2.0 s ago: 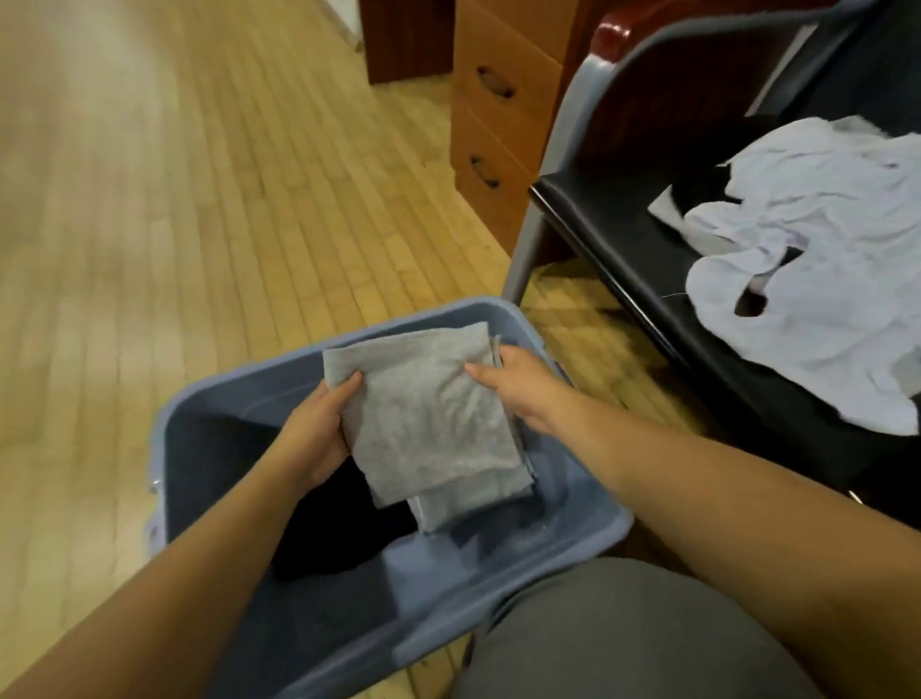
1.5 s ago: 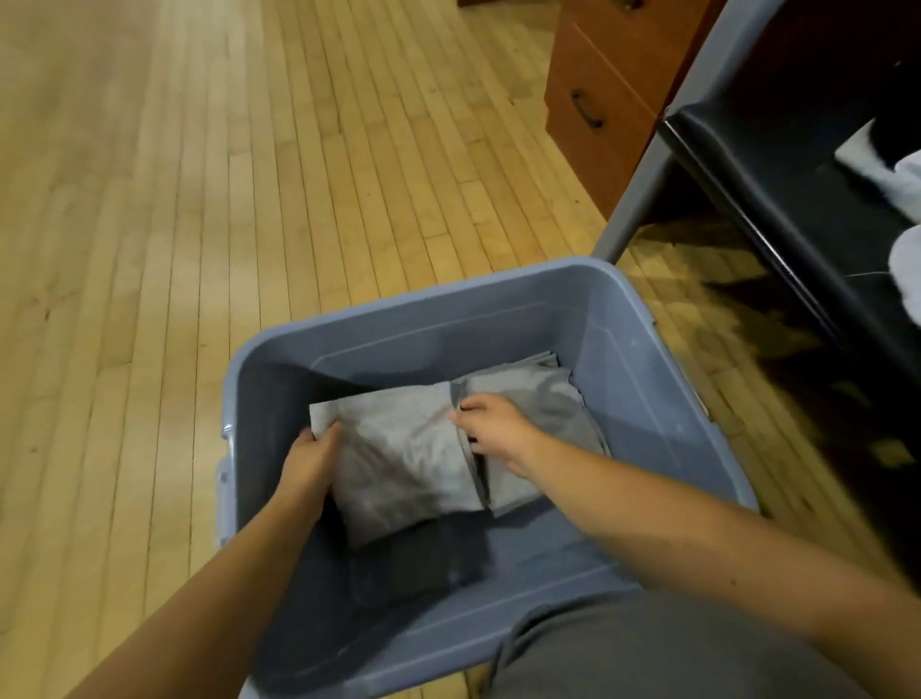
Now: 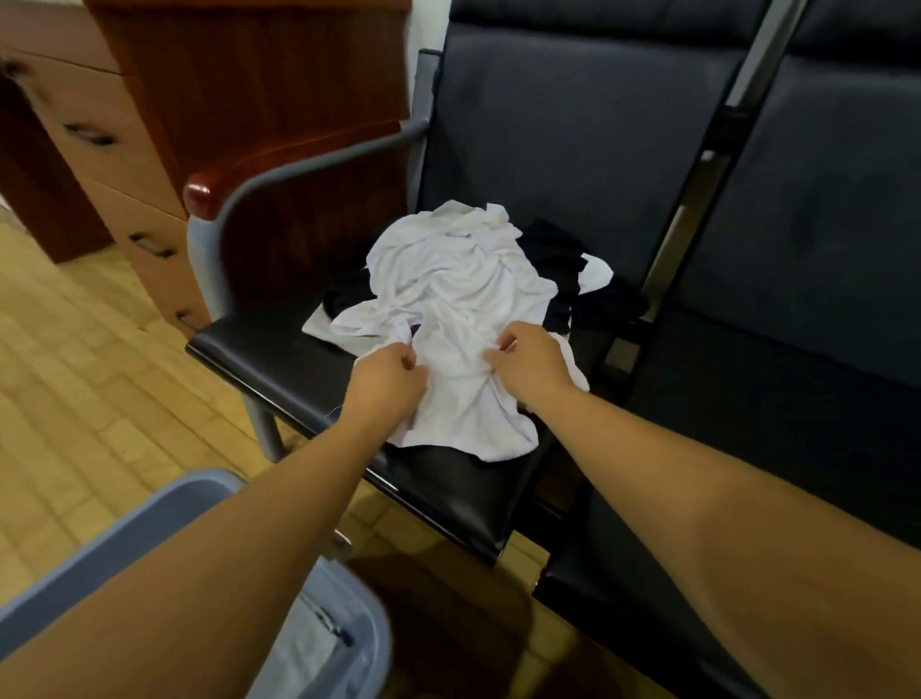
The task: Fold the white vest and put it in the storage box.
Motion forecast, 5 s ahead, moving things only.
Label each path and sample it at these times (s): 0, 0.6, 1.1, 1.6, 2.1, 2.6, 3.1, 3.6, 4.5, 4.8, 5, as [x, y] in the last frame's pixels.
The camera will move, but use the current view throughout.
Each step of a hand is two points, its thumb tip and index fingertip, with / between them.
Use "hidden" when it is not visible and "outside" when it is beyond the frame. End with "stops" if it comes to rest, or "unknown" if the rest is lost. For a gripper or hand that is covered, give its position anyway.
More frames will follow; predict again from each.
white vest: [458, 324] [507, 242] [728, 357] [906, 452] [792, 543] [765, 537] [799, 518] [796, 530] [796, 583] [843, 530] [836, 545]
left hand: [417, 367]/[411, 377] [491, 181]/[494, 196] unknown
right hand: [488, 346]/[497, 349] [644, 78]/[661, 88] unknown

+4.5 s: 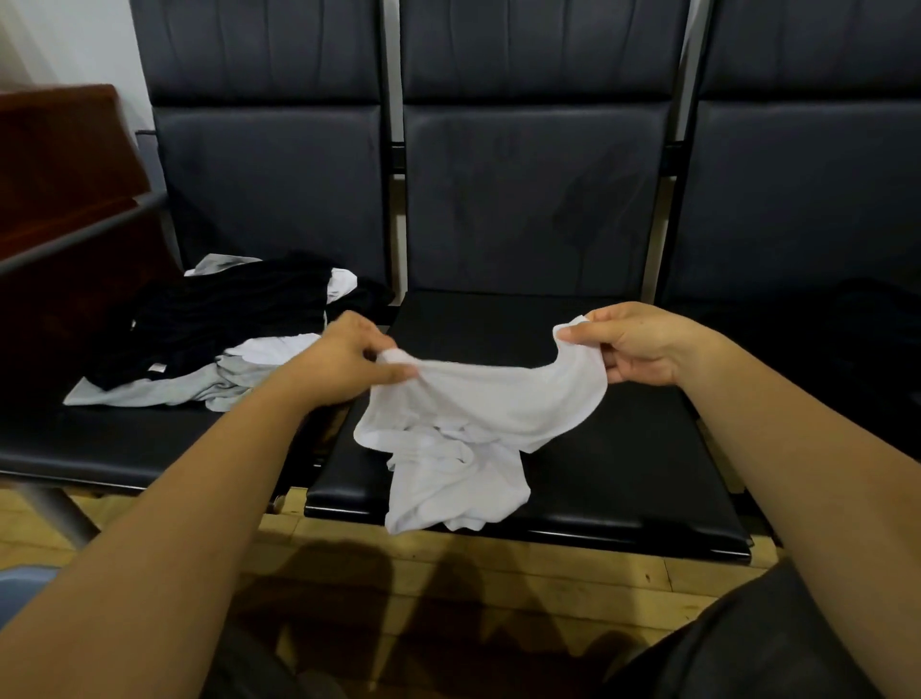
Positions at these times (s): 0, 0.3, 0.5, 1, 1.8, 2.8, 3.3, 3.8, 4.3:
white vest: [468, 429] [461, 384] [461, 394] [481, 295] [519, 269] [560, 199] [540, 218] [520, 310] [510, 421]
left hand: [415, 371]/[406, 378] [366, 286]/[386, 292] [346, 262]/[373, 278] [346, 77]/[378, 83] outside outside outside [414, 74]/[415, 75] [439, 288]/[421, 287]
right hand: [560, 341]/[556, 341] [578, 281]/[551, 280] [553, 308]/[536, 304] [636, 36]/[612, 51] outside outside outside [621, 108]/[625, 108] [586, 308]/[596, 311]

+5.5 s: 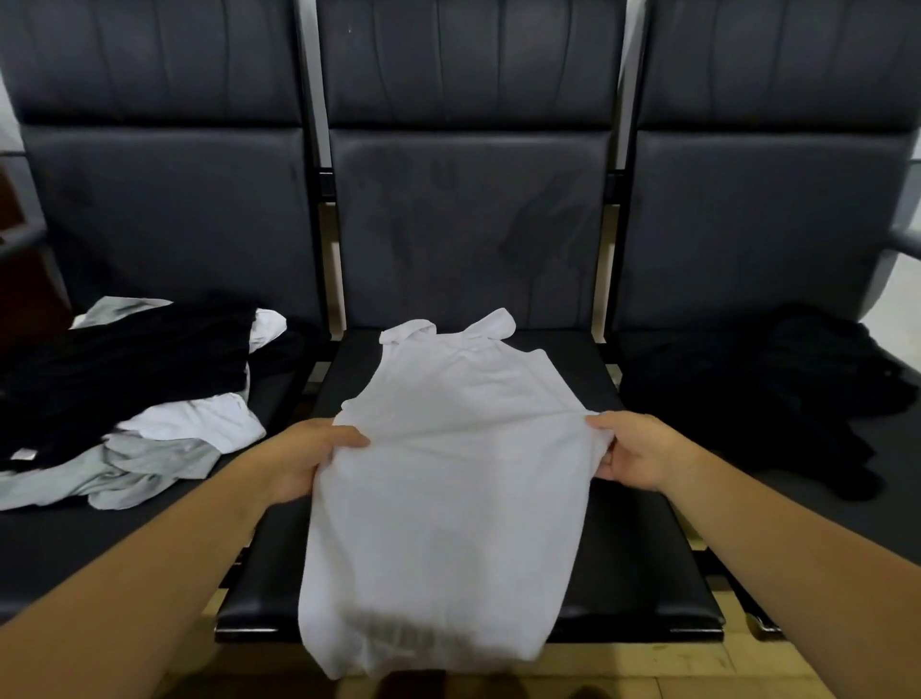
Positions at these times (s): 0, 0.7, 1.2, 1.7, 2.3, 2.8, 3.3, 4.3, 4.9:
white vest: [453, 497] [461, 498] [459, 423] [494, 338] [489, 412] [455, 418] [456, 408] [472, 365] [487, 257]
left hand: [370, 447]/[376, 443] [374, 407]/[382, 409] [327, 306]/[333, 293] [264, 221]/[295, 208] [288, 213]/[298, 191] [291, 259]/[300, 247] [302, 272]/[326, 252] [337, 234]/[329, 230] [286, 149]/[281, 135]
right hand: [583, 429]/[579, 425] [596, 424]/[591, 422] [647, 295]/[629, 294] [714, 191]/[693, 194] [680, 292]/[662, 246] [628, 373]/[598, 361] [619, 305]/[601, 308] [593, 242]/[590, 232] [661, 148]/[661, 132]

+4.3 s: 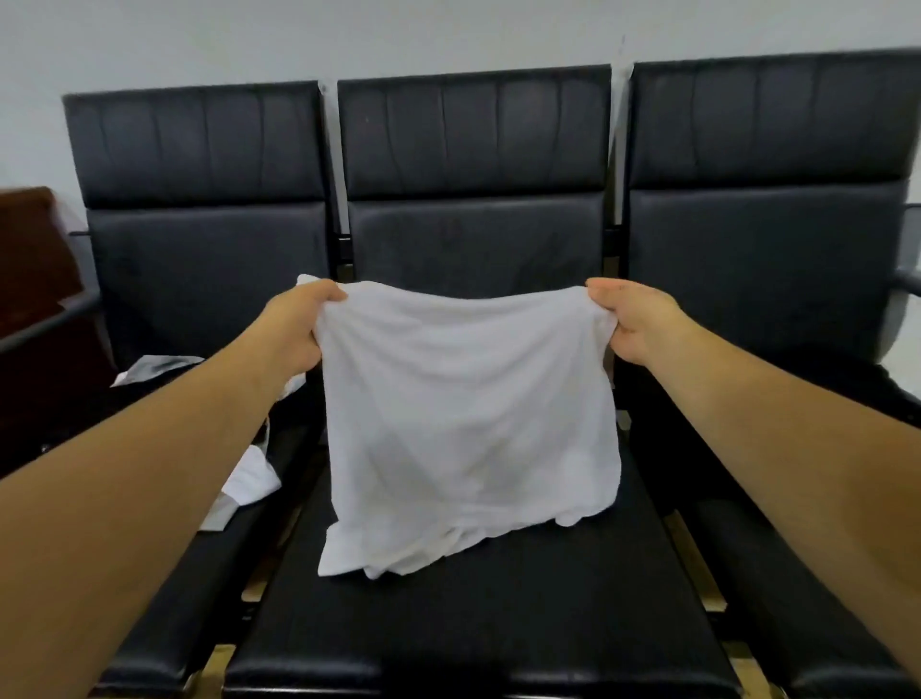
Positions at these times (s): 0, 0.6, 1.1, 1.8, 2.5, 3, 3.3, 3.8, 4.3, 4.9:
white vest: [468, 415] [474, 319] [456, 417] [450, 222] [430, 538] [440, 587] [440, 587] [440, 587] [463, 560] [479, 560]
left hand: [348, 296]/[342, 292] [303, 230]/[299, 219] [313, 276]/[323, 277] [293, 160]/[292, 137] [328, 587]/[324, 577] [328, 538]/[313, 538] [405, 596]/[365, 502] [377, 476]/[375, 471] [396, 462]/[391, 461] [427, 455]/[423, 455]
right hand: [584, 295]/[582, 285] [636, 213]/[634, 200] [628, 282]/[630, 279] [642, 142]/[640, 135] [610, 570]/[624, 563] [566, 508]/[579, 495] [516, 556]/[536, 509] [500, 464]/[511, 468] [484, 453]/[491, 455] [527, 449]/[539, 455]

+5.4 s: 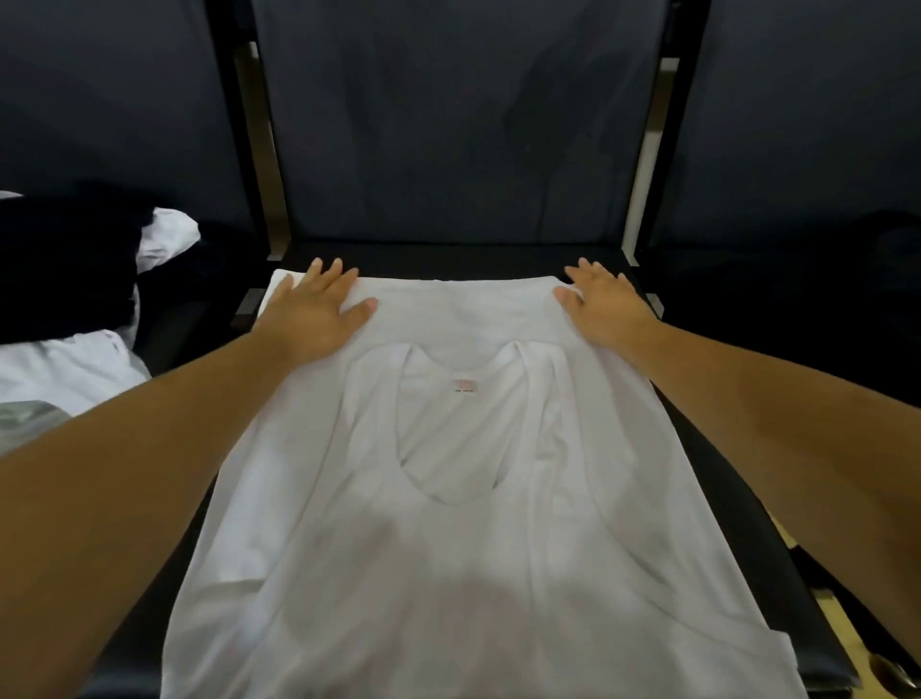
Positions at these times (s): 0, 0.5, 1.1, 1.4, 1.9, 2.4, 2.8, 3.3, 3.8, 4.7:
white vest: [468, 497] [458, 488] [453, 434] [456, 386] [468, 443] [468, 434] [467, 432] [461, 430] [455, 458] [458, 443]
left hand: [368, 301]/[350, 270] [344, 278]/[317, 277] [313, 236]/[282, 241] [289, 194]/[271, 202] [235, 456]/[208, 458] [230, 553]/[260, 564] [216, 559]/[283, 547] [191, 552]/[196, 561] [188, 624]/[210, 579] [206, 583]/[250, 568]
right hand: [559, 287]/[569, 266] [572, 263]/[592, 264] [571, 246]/[588, 233] [609, 196]/[613, 191] [727, 375]/[732, 390] [749, 464]/[736, 472] [732, 498]/[720, 533] [713, 500]/[704, 491] [738, 511]/[715, 510] [549, 516]/[552, 440]

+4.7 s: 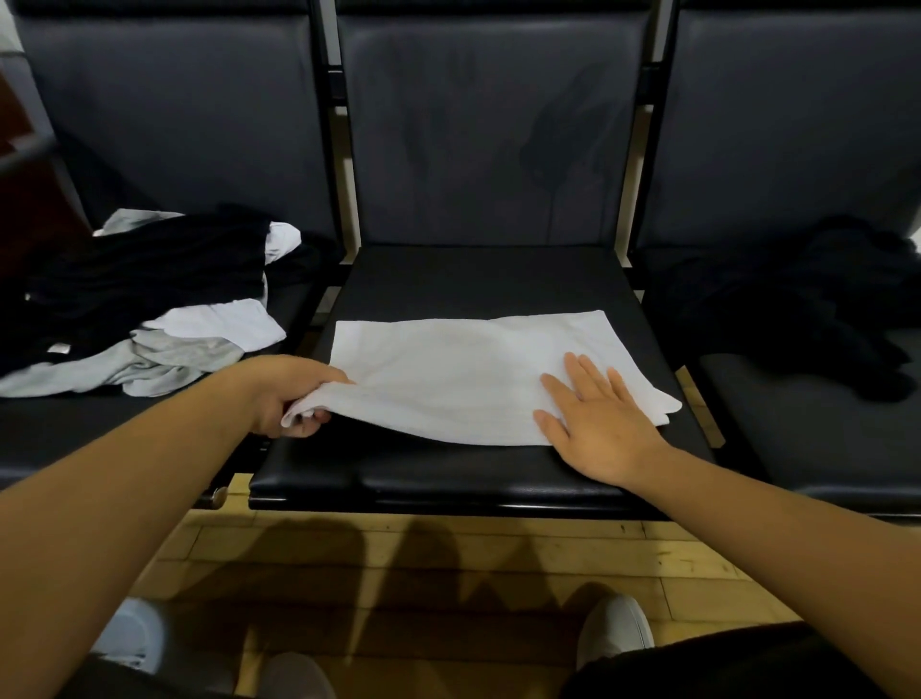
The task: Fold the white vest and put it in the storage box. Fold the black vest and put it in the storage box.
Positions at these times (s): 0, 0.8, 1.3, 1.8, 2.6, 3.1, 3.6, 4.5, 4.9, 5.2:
white vest: [482, 378] [506, 408] [501, 400] [499, 397] [243, 332] outside outside outside stops
left hand: [326, 439]/[352, 431] [543, 337]/[528, 361] [468, 385]/[436, 387] [471, 343]/[480, 321] [70, 376]/[122, 343] outside outside outside [86, 319]/[81, 302] [96, 312]/[86, 313]
right hand: [540, 407]/[546, 368] [563, 338]/[545, 371] [556, 408]/[548, 410] [555, 379]/[581, 390] [227, 225]/[235, 227] outside outside outside [179, 286]/[181, 262] [186, 272]/[185, 270]

